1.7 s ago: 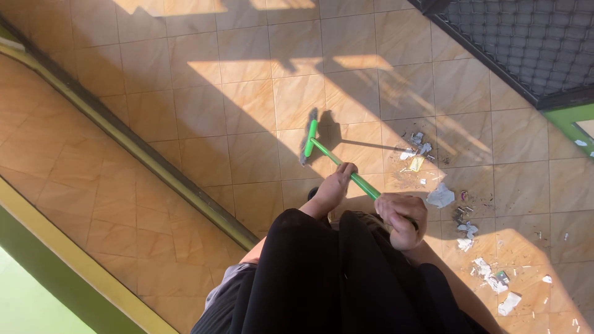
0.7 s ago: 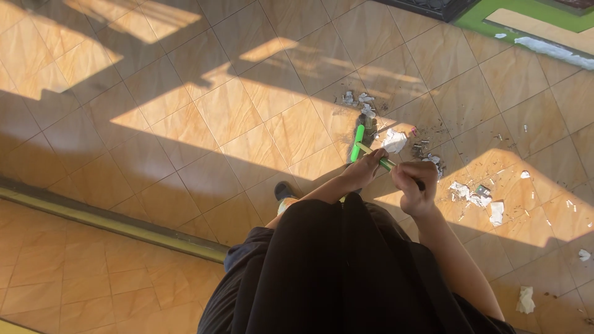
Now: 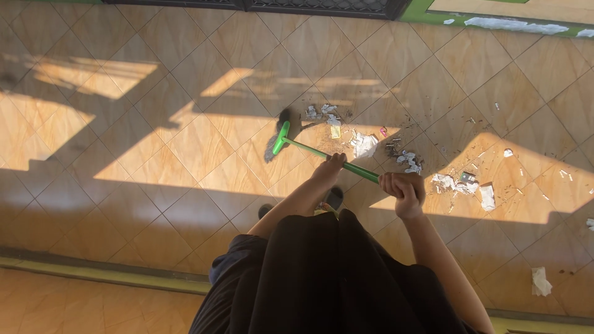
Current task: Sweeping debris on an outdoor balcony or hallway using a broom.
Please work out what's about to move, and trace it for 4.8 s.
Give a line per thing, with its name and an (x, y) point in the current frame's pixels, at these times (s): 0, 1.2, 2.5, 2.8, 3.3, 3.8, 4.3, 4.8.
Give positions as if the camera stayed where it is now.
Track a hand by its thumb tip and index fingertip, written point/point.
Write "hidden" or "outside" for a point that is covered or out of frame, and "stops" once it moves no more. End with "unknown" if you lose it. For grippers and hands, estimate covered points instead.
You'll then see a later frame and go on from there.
green broom: (318, 153) (391, 167) (349, 197) (301, 224) (303, 243) (409, 240) (380, 233) (483, 229)
left hand: (336, 170)/(343, 161) (386, 185)/(390, 179) (352, 208)/(356, 200) (331, 233)/(334, 228) (325, 247)/(330, 240) (414, 252)/(418, 243) (387, 233)/(391, 227) (478, 234)/(483, 227)
right hand: (397, 182)/(406, 194) (482, 208)/(490, 220) (369, 241)/(359, 241) (372, 322)/(382, 329) (370, 296)/(372, 305) (443, 322)/(454, 329) (478, 280)/(474, 286) (548, 294)/(554, 304)

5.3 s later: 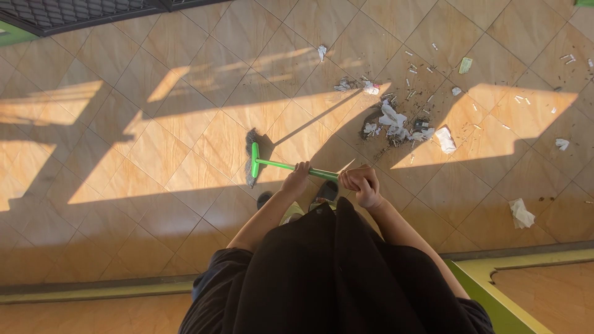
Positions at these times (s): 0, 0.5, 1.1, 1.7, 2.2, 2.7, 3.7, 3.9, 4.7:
green broom: (289, 167) (362, 122) (233, 121) (289, 62) (190, 77) (298, 34) (317, 20) outside outside
pile of paper scraps and debris: (399, 122) (397, 117) (381, 108) (381, 108) (381, 108) (366, 82) (385, 92) stops
left hand: (305, 175)/(310, 167) (377, 139)/(381, 128) (262, 137)/(266, 130) (314, 98)/(318, 88) (224, 104)/(229, 98) (319, 76)/(323, 63) (340, 58)/(347, 45) (345, 42)/(351, 22) (256, 39)/(261, 23)
right hand: (352, 176)/(363, 187) (375, 137)/(387, 148) (281, 121)/(291, 134) (276, 84)/(288, 92) (224, 77)/(232, 86) (301, 11)/(310, 24) outside/(376, 2) outside outside

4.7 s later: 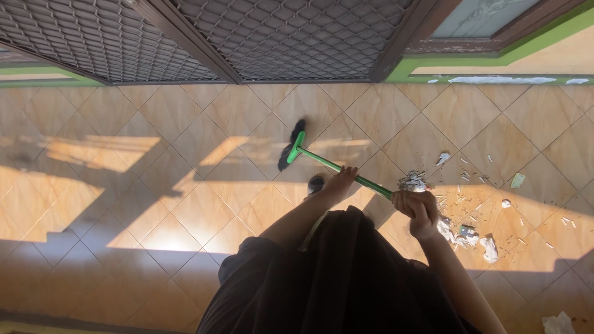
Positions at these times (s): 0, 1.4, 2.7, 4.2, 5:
green broom: (331, 166) (435, 129) (516, 124) (537, 149) (530, 176)
pile of paper scraps and debris: (453, 227) (453, 227) (453, 227) (453, 227) (470, 222)
left hand: (347, 183)/(355, 171) (435, 155)/(438, 151) (495, 159)/(501, 152) (476, 166)/(478, 166) (457, 181)/(461, 189)
right hand: (409, 200)/(416, 212) (476, 132)/(476, 152) outside outside (527, 193)/(502, 188)

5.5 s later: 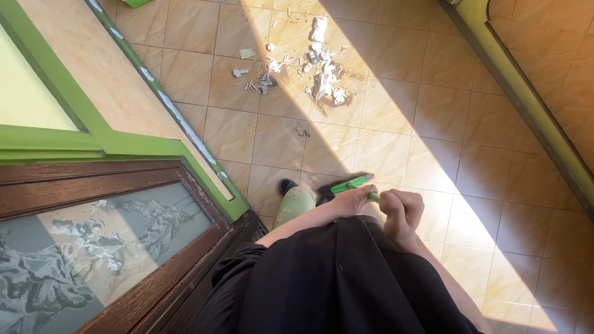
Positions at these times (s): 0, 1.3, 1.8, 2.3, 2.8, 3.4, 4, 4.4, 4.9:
green broom: (357, 186) (320, 123) (298, 85) (311, 120) (294, 73) (337, 94) (390, 78) (413, 76) (441, 57)
pile of paper scraps and debris: (317, 72) (317, 72) (303, 39) outside outside (313, 32) stops
left hand: (374, 199)/(374, 193) (338, 153)/(340, 148) (315, 124)/(323, 117) (330, 149)/(332, 144) (305, 113)/(315, 106) (347, 131)/(353, 122) (386, 123)/(395, 117) (408, 111)/(414, 106) (428, 99)/(436, 94)
right hand: (393, 193)/(389, 211) (353, 141)/(352, 160) (358, 137)/(359, 158) (337, 124)/(335, 143) (340, 116)/(342, 136) (377, 113)/(374, 133) (473, 112)/(466, 135) (488, 89)/(478, 110) (559, 91)/(551, 112)

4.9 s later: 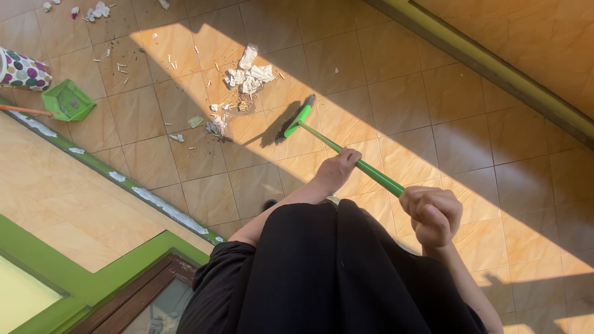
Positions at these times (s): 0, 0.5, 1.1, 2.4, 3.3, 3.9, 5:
green broom: (334, 147) (385, 147) (326, 97) (383, 87) (377, 31) (431, 63) (512, 60)
left hand: (351, 163)/(355, 158) (390, 170)/(391, 163) (348, 121)/(352, 114) (389, 123)/(399, 115) (376, 63)/(387, 52) (434, 95)/(436, 89) (487, 87)/(489, 77)
right hand: (427, 207)/(431, 220) (398, 162)/(396, 173) (422, 126)/(427, 144) (440, 96)/(437, 119) (491, 20)/(494, 40) (536, 56)/(531, 81) (491, 59)/(487, 67)

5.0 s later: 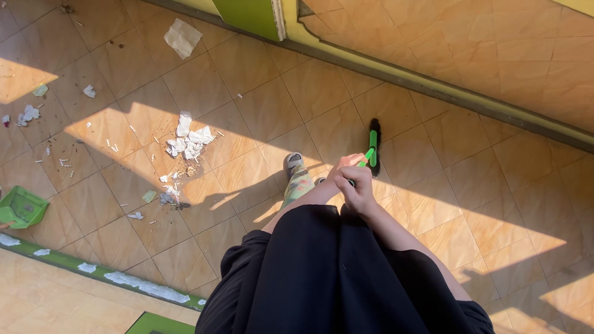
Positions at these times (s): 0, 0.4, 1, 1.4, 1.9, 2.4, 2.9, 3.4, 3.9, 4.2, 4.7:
green broom: (369, 156) (300, 122) (423, 119) (426, 58) (340, 36) (333, 63) (214, 79) (170, 79) (160, 96) (129, 106) (159, 102)
pile of paper scraps and debris: (187, 147) (187, 147) (187, 147) (187, 147) (187, 147) (187, 147) (187, 147) (187, 147) (187, 147) (19, 129) outside
left hand: (366, 168)/(365, 160) (320, 136)/(326, 128) (413, 148)/(408, 142) (416, 99)/(417, 94) (369, 58)/(363, 52) (354, 89)/(351, 91) (256, 78)/(252, 77) (242, 65)/(230, 76) (213, 75)/(208, 86) (184, 83)/(181, 96) (214, 78)/(211, 88)
right hand: (338, 177)/(339, 181) (380, 144)/(384, 156) (383, 139)/(391, 147) (424, 74)/(428, 80) (429, 15)/(430, 35) (327, 60)/(338, 72) (247, 30)/(264, 48) (170, 7)/(197, 31) (156, 46)/(180, 60) (151, 50)/(173, 65) (135, 54)/(162, 68)

